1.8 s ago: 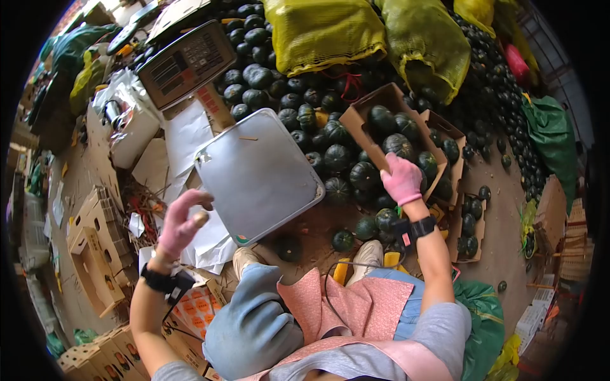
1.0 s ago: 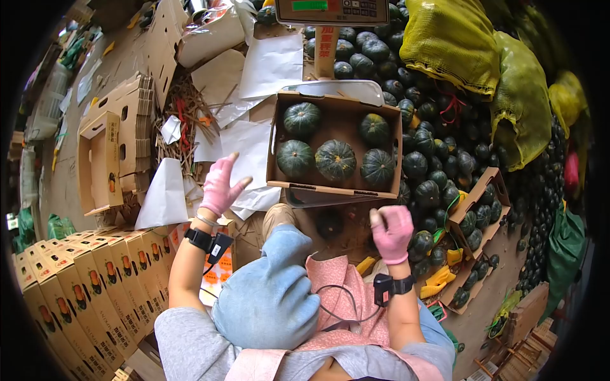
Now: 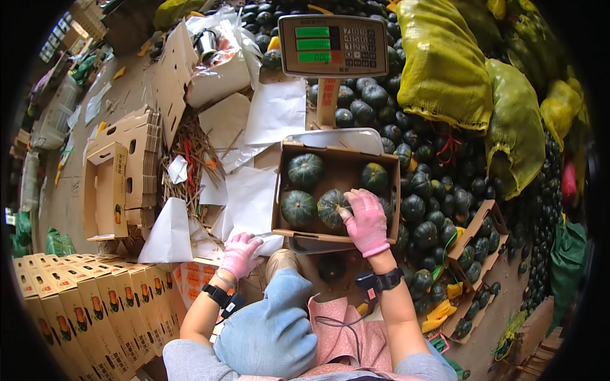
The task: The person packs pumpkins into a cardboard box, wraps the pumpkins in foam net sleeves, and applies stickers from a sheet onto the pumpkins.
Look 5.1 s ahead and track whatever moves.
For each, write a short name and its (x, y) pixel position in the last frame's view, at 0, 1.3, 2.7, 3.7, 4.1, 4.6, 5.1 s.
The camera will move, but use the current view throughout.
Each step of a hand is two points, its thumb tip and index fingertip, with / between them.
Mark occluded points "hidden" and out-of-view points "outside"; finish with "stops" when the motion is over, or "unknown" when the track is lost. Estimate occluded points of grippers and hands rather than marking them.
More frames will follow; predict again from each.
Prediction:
dark green pumpkin: (298, 208) (298, 208) (298, 208) (330, 214) (323, 217) (313, 210) (311, 217)
dark green pumpkin: hidden hidden hidden (439, 252) (432, 256) (426, 255) (421, 252)
left hand: (260, 261)/(260, 241) (267, 201)/(273, 187) outside/(485, 307) (324, 213)/(321, 183) (288, 185)/(329, 184) (310, 204)/(301, 185) (376, 229)/(386, 202)
right hand: (341, 211)/(349, 193) (372, 211)/(373, 201) (532, 331)/(539, 324) (448, 252)/(439, 242) (442, 253)/(436, 248) (428, 252)/(434, 243) (415, 261)/(427, 244)

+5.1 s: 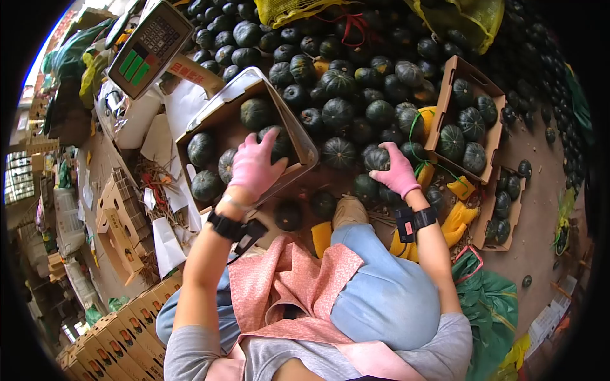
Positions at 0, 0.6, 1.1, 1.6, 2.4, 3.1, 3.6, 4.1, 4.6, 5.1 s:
dark green pumpkin: (275, 143) (246, 153) (280, 181) (372, 213) (364, 185) (364, 185) (364, 185) hidden hidden hidden
dark green pumpkin: (337, 83) (337, 83) (337, 83) (337, 83) (355, 71) (332, 98) (379, 160) (379, 160) hidden hidden
ribbed green pumpkin: (338, 152) (338, 152) (338, 152) (338, 152) (338, 152) (338, 152) (338, 152) (336, 167) (334, 183) (335, 161)
left hand: (280, 163)/(274, 131) (213, 131)/(253, 117) (249, 161)/(287, 152) (376, 213)/(372, 193) (346, 194)/(346, 183) (302, 144)/(308, 133) (296, 165)/(295, 150) (334, 208)/(337, 193) (333, 203)/(328, 174) (326, 192)/(312, 148)
right hand: (373, 172)/(381, 146) (372, 176)/(381, 151) (366, 176)/(378, 152) (371, 164)/(377, 143) (358, 67)/(358, 61) (326, 97)/(332, 85) (389, 99)/(387, 95) (333, 161)/(330, 158) (345, 189)/(330, 166) (331, 187)/(330, 133)

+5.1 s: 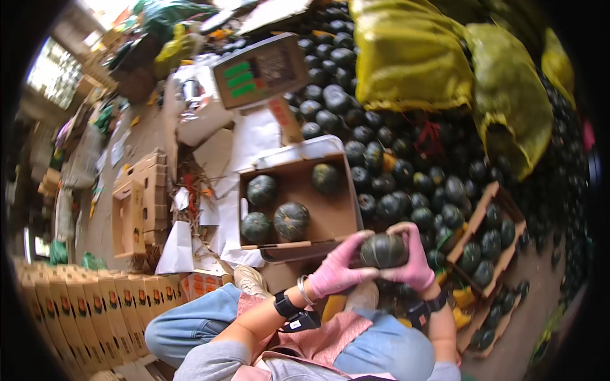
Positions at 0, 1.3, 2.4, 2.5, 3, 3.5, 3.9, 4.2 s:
ribbed green pumpkin: (383, 251) (383, 249) (342, 221) (333, 217) stops
left hand: (375, 275)/(373, 235) (391, 256)/(386, 234) (331, 217)/(340, 202) (340, 230)/(350, 215) outside/(185, 374) (170, 341)/(162, 324) (224, 321)/(226, 310) (253, 314)/(260, 300)
right hand: (379, 272)/(393, 230) (387, 268)/(392, 227) (408, 262)/(417, 239) (408, 266)/(417, 244) (420, 305)/(431, 284) (480, 336)/(489, 301) outside/(491, 370) outside

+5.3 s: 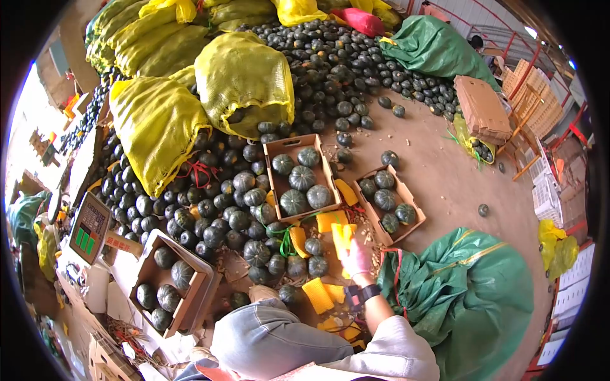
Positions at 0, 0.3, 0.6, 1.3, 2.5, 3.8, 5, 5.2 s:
bunch of yellow foam sleeves: (343, 240) (242, 237) (221, 259) stops
yellow foam net sleeve: (330, 221) (330, 221) (330, 221) (330, 221) (293, 235) (242, 251) stops
yellow foam net sleeve: (298, 241) (298, 241) (298, 241) (298, 241) (293, 246) (235, 225) stops
yellow foam net sleeve: hidden hidden hidden (273, 198) (273, 198) (279, 201) (239, 230) (231, 225)
left hand: outside/(154, 364) (158, 378)/(149, 361) outside outside outside (249, 268)/(252, 262) (238, 263)/(238, 259) (229, 264)/(235, 267)
right hand: (342, 247)/(349, 242) (248, 256)/(250, 230) (304, 231)/(307, 225) (346, 202)/(352, 197) (284, 244)/(297, 234) (282, 203)/(282, 190) (245, 244)/(247, 224) (240, 230)/(241, 224)

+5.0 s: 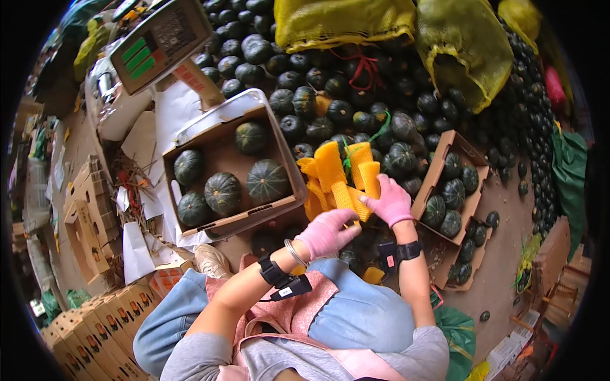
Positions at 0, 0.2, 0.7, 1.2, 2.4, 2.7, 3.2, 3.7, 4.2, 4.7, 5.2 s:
striped green pumpkin: (223, 192) (223, 192) (223, 192) (223, 192) (223, 192) (223, 192) (223, 192) (223, 192) (235, 199) (251, 209) (263, 181)
yellow foam net sleeve: (355, 203) (355, 203) (319, 192) (314, 198) (293, 212) (274, 220) (285, 248) (255, 251) (227, 199) (253, 202) (262, 176)
yellow foam net sleeve: (371, 178) (375, 174) hidden hidden hidden hidden hidden hidden (370, 192) stops
left hand: (358, 229)/(356, 219) (354, 231)/(351, 232) (295, 214)/(306, 207) (289, 230)/(295, 219) (275, 240)/(281, 215) (264, 236)/(255, 224) (264, 273)/(276, 259) (235, 241)/(262, 240) (220, 178)/(223, 178) (237, 182)/(241, 175) (229, 162)/(233, 161)
right hand: (364, 198)/(382, 179) (379, 188)/(385, 182) (330, 211)/(334, 217) (313, 226)/(319, 229) (302, 224)/(289, 217) (270, 239)/(248, 196) (281, 242)/(279, 233) (261, 223)/(251, 228) (235, 210)/(227, 195) (262, 193)/(260, 184) (271, 146)/(272, 145)

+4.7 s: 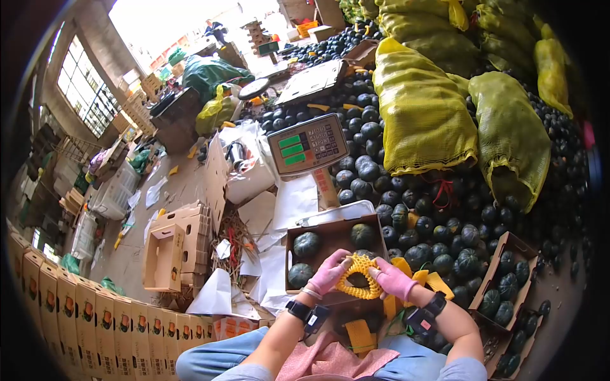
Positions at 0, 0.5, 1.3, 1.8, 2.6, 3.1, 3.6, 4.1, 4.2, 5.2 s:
striped green pumpkin: (357, 279) (369, 263) (374, 262) (345, 258) (334, 258) (334, 258) (334, 258) (334, 258) (334, 258) hidden
yellow foam net sleeve: (359, 276) (371, 259) (377, 249) (348, 260) (337, 271) (337, 271) (337, 271) (337, 271) (337, 271) hidden
yellow foam net sleeve: (419, 279) (419, 279) (419, 279) (419, 279) (419, 301) (411, 270) (413, 279) (391, 307) (383, 299) (334, 251)
left hand: (351, 259)/(354, 257) (346, 246)/(348, 247) (381, 283)/(370, 248) (330, 278)/(341, 240) (412, 297)/(406, 294) (396, 288)/(396, 274) (397, 285)/(398, 272) (364, 286)/(376, 285) (353, 268)/(370, 274) (317, 239)/(316, 238)
right hand: (369, 269)/(366, 265) (379, 240)/(379, 240) (388, 263)/(391, 257) (355, 282)/(348, 274) (426, 299)/(407, 297) (411, 279)/(415, 269) (408, 278)/(408, 263) (402, 307)/(389, 306) (407, 285)/(391, 287) (342, 237)/(344, 235)

